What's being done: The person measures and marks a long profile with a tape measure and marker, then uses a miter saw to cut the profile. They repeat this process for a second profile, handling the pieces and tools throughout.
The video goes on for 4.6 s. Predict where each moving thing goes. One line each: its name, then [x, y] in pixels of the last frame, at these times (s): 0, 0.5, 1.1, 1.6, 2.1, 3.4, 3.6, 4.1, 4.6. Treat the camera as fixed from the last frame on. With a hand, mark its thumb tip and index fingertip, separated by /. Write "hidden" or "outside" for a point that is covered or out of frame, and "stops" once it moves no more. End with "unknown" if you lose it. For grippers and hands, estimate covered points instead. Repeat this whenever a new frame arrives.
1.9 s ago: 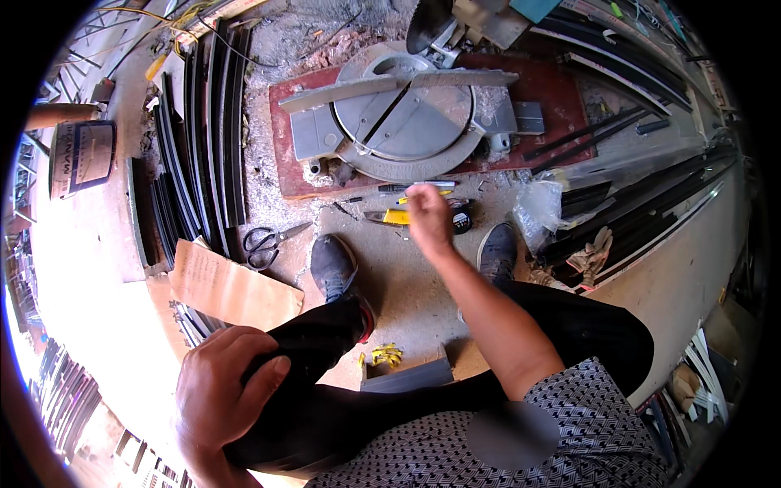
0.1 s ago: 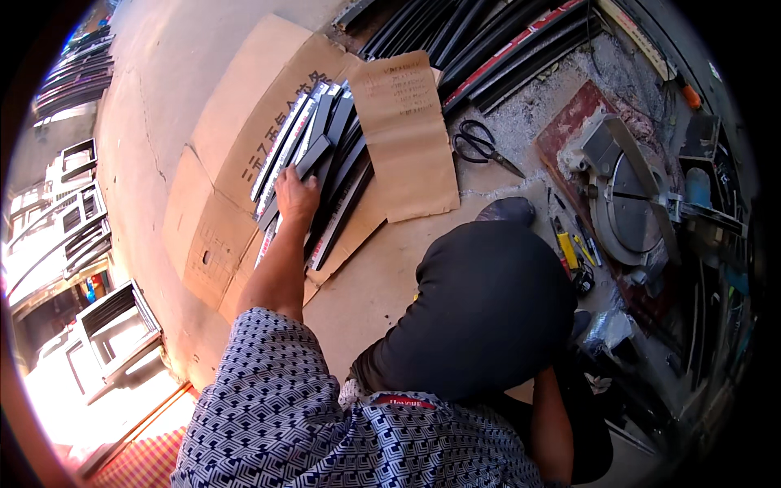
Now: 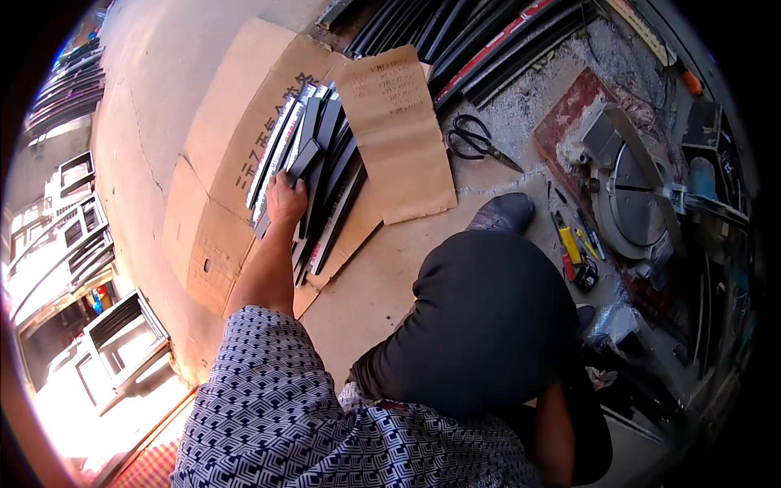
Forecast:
brown cardboard sheet with handwritten notes: [398, 134] [398, 134] [393, 133] [379, 82] [466, 73] [526, 75] stops
short black profile with white printed film: [290, 181] [294, 189] [295, 189] [295, 189] [295, 189] [295, 189] [295, 189] [283, 191] [307, 163]
left hand: [299, 182]/[282, 171] [296, 182]/[281, 176] [376, 169]/[363, 174] [341, 132]/[341, 129] [419, 83]/[419, 82] [412, 109]/[404, 98] [332, 142]/[314, 132] [292, 177]/[274, 170] [303, 154]/[291, 149]
right hand: [534, 318]/[529, 318] [542, 302]/[538, 304] [534, 307]/[534, 304] [528, 303]/[525, 303] [527, 305]/[524, 305] [553, 330]/[567, 335] stops

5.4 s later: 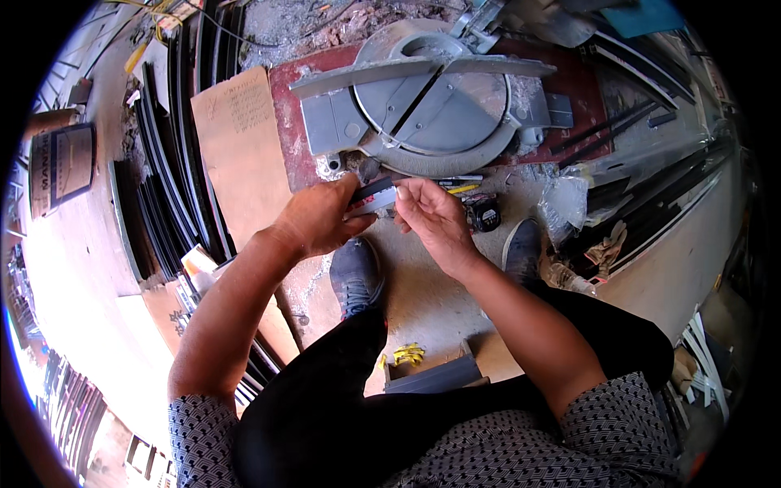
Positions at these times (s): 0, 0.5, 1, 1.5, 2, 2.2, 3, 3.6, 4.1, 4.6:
short black profile with white printed film: [364, 199] [370, 157] [384, 123] [387, 117] [380, 119] [376, 106] [370, 92] [374, 91] stops
left hand: [366, 221]/[346, 198] [375, 185]/[353, 159] [311, 165]/[295, 152] [297, 155]/[289, 147] [307, 163]/[285, 135] [306, 146]/[282, 124] [297, 125]/[282, 107] [307, 119]/[287, 104] stops
right hand: [400, 196]/[394, 193] [398, 154]/[395, 160] [448, 117]/[443, 119] [450, 121]/[445, 112] [443, 115]/[439, 117] [437, 103]/[435, 106] [515, 214]/[519, 209] [515, 231]/[524, 230] stops

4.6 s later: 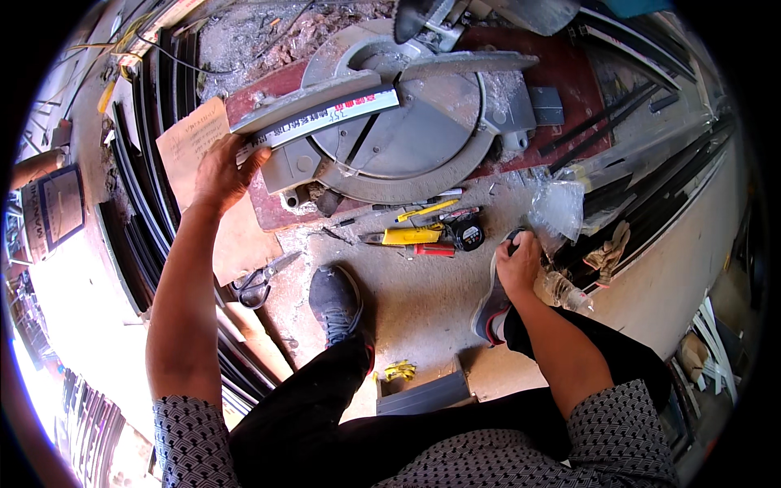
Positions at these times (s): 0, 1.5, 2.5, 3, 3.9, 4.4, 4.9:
miter saw with teal handle: [405, 85] [405, 85] [408, 82] [370, 90] [394, 91] [406, 100] [410, 113]

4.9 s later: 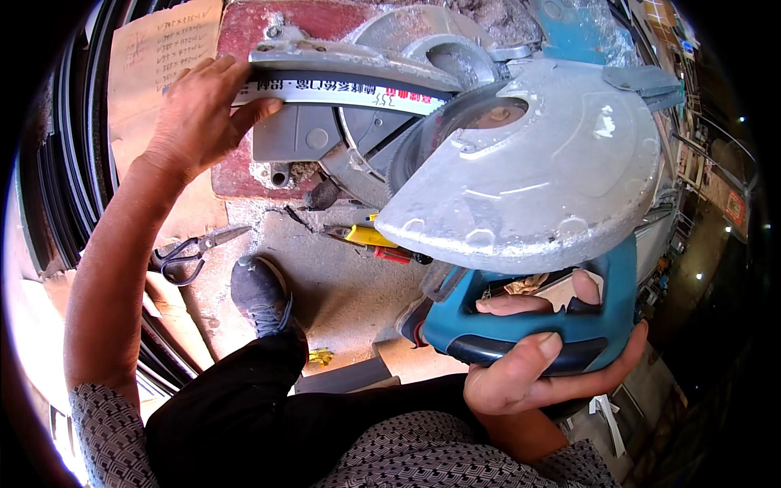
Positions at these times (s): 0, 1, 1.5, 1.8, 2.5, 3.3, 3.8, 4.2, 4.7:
right hand: [559, 328]/[649, 312] [552, 333]/[644, 309] [552, 330]/[646, 310] [552, 333]/[647, 306] [547, 340]/[640, 313] [539, 339]/[641, 316] [544, 339]/[639, 305] [549, 337]/[642, 308] [552, 331]/[646, 310]

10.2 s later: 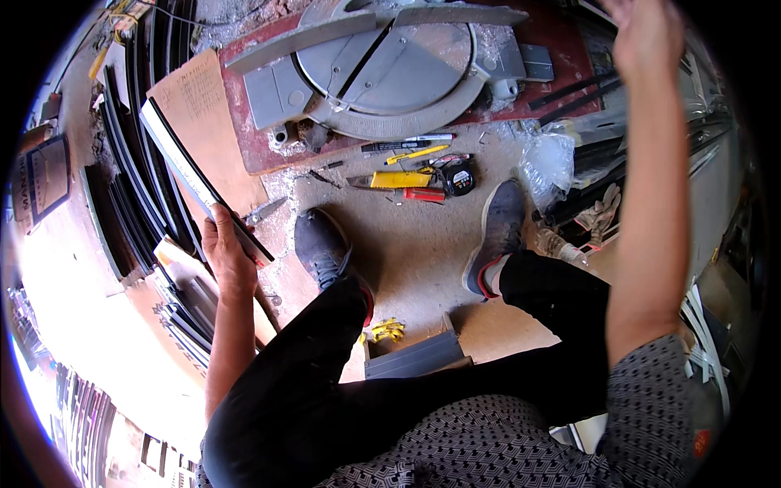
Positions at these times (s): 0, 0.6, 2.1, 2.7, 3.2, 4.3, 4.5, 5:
short black profile with white printed film: [201, 185] [217, 204] [241, 218] [249, 206] [241, 206] [249, 211] stops
black marker with silver barrel: [383, 146] [383, 146] [373, 173] [316, 209] [315, 243] [361, 203] [364, 193] [345, 199]
left hand: [211, 214]/[229, 224] [228, 227]/[242, 235] [248, 235]/[261, 238] [254, 225]/[252, 230] [293, 233]/[297, 256] [239, 235]/[251, 238] [253, 233]/[265, 240] [255, 230]/[267, 239]
right hand: outside [419, 198]/[424, 193] [380, 187]/[387, 183] [330, 215]/[334, 217] [317, 241]/[335, 251] [374, 210]/[365, 188] [379, 214]/[363, 198] [353, 233]/[343, 223]

